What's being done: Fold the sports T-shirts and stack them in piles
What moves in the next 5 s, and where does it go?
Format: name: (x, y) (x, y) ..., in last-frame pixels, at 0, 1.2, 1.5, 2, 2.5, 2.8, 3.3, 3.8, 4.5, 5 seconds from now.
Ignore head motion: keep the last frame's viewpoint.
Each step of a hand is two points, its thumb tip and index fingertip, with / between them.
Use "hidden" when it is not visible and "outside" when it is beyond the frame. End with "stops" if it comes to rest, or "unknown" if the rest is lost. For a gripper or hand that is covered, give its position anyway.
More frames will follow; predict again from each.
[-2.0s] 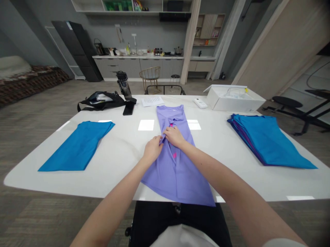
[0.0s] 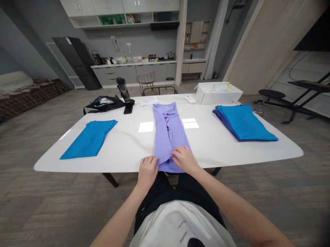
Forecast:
lavender sports T-shirt: (169, 133) (170, 134) (171, 134) (171, 134) (171, 134) (171, 135) (171, 136) (171, 128) (169, 123) (168, 115)
left hand: (156, 163)/(159, 160) (160, 166)/(168, 165) (158, 167)/(166, 164) (157, 174)/(165, 174) (163, 168)/(170, 169) (153, 169)/(164, 170) (156, 169)/(163, 170) (159, 148)/(162, 149) (163, 124)/(160, 125) (158, 111)/(157, 112)
right hand: (173, 155)/(171, 155) (174, 168)/(176, 168) (178, 166)/(179, 168) (181, 174)/(178, 170) (177, 166)/(174, 166) (188, 169)/(181, 169) (199, 164)/(194, 164) (196, 148)/(191, 148) (177, 124)/(180, 125) (178, 110)/(180, 112)

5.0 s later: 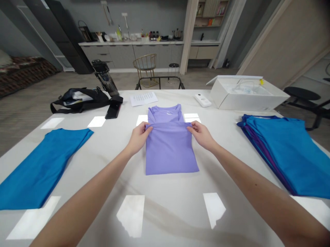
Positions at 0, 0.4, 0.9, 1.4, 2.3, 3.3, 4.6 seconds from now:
lavender sports T-shirt: (169, 140) (168, 125) (168, 125) (168, 127) (167, 127) (167, 127) (167, 150)
left hand: (153, 128)/(151, 127) (154, 105)/(152, 103) (152, 105)/(152, 102) (164, 113)/(163, 110) (159, 111)/(156, 106) (167, 138)/(163, 129) (145, 177)/(147, 175)
right hand: (187, 127)/(189, 129) (180, 103)/(182, 104) (181, 105)/(180, 104) (172, 109)/(172, 110) (174, 111)/(177, 107) (175, 134)/(176, 125) (196, 173)/(193, 171)

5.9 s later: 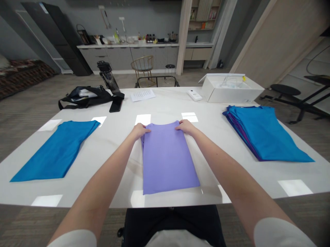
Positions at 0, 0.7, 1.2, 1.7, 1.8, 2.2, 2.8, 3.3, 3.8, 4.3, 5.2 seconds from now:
lavender sports T-shirt: (167, 156) (170, 151) (259, 157) outside outside (292, 135) (259, 131) (266, 128) stops
left hand: (151, 131)/(147, 131) (155, 126)/(155, 126) (244, 118)/(239, 119) outside/(326, 117) (318, 117)/(302, 117) (276, 112)/(269, 113) (243, 109)/(241, 102) (271, 133)/(271, 125) (254, 156)/(255, 151) (162, 142)/(164, 141) (73, 145)/(77, 145)
right hand: (175, 129)/(177, 127) (188, 128)/(188, 128) (327, 144)/(310, 142) outside outside (322, 103)/(316, 107) (269, 110)/(276, 105) (280, 129)/(278, 125) (283, 152)/(281, 147) (179, 141)/(178, 141) (98, 138)/(96, 138)

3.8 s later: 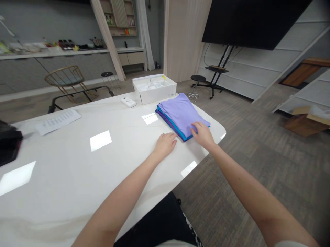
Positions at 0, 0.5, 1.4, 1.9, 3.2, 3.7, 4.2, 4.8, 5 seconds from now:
blue T-shirt with white print: outside outside outside outside (4, 198) outside (10, 203) (23, 207) (24, 209)
left hand: (176, 141)/(177, 136) (86, 174)/(92, 170) outside (48, 183)/(55, 179) (88, 181)/(91, 182) (78, 175)/(85, 173) (94, 179)/(93, 181) (84, 186)/(86, 193) (63, 174)/(70, 174)
right hand: (191, 129)/(190, 125) (111, 160)/(111, 160) outside (64, 174)/(56, 177) (125, 146)/(128, 146) (116, 153)/(120, 152) (86, 204)/(94, 199) (97, 171)/(102, 169) (101, 154)/(103, 151)

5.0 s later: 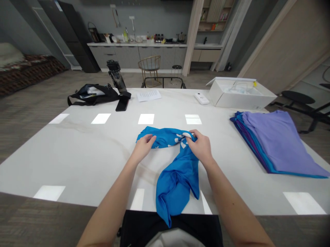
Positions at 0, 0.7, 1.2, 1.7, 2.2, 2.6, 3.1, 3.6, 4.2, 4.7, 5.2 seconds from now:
blue T-shirt with white print: (178, 156) (174, 164) (175, 161) (174, 162) (175, 162) (174, 161) (172, 157) (169, 157) (168, 157) (168, 149) (170, 142)
left hand: (157, 137)/(156, 139) (160, 145)/(160, 145) (146, 132)/(144, 133) (144, 131)/(143, 134) (144, 133)/(143, 131) (136, 128)/(133, 132) (120, 132)/(115, 131) (109, 146)/(108, 139) (135, 135)/(134, 133) (136, 116)/(134, 116) (142, 104)/(140, 103)
right hand: (185, 137)/(184, 135) (170, 146)/(171, 145) (185, 135)/(190, 141) (187, 141)/(190, 142) (174, 144)/(174, 140) (172, 141)/(175, 136) (187, 129)/(187, 131) (224, 147)/(225, 147) (181, 132)/(179, 129) (199, 118)/(200, 119) (194, 104)/(194, 103)

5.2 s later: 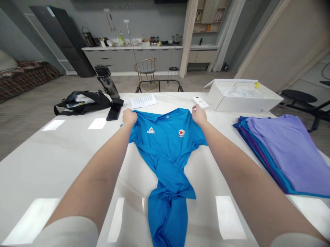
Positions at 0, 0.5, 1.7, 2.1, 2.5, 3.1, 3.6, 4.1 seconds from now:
blue T-shirt with white print: (168, 154) (168, 155) (169, 157) (169, 164) (168, 165) (170, 185) (171, 183) (170, 189)
left hand: (135, 112)/(133, 111) (152, 128)/(155, 126) (170, 173)/(170, 171) (125, 187)/(127, 173) (140, 192)/(144, 186) (109, 234)/(114, 219) outside/(128, 233) outside/(122, 229)
right hand: (193, 110)/(192, 108) (185, 129)/(188, 126) (189, 164)/(187, 163) (207, 172)/(199, 164) (183, 190)/(178, 189) (260, 223)/(245, 211) outside/(226, 241) outside/(248, 244)

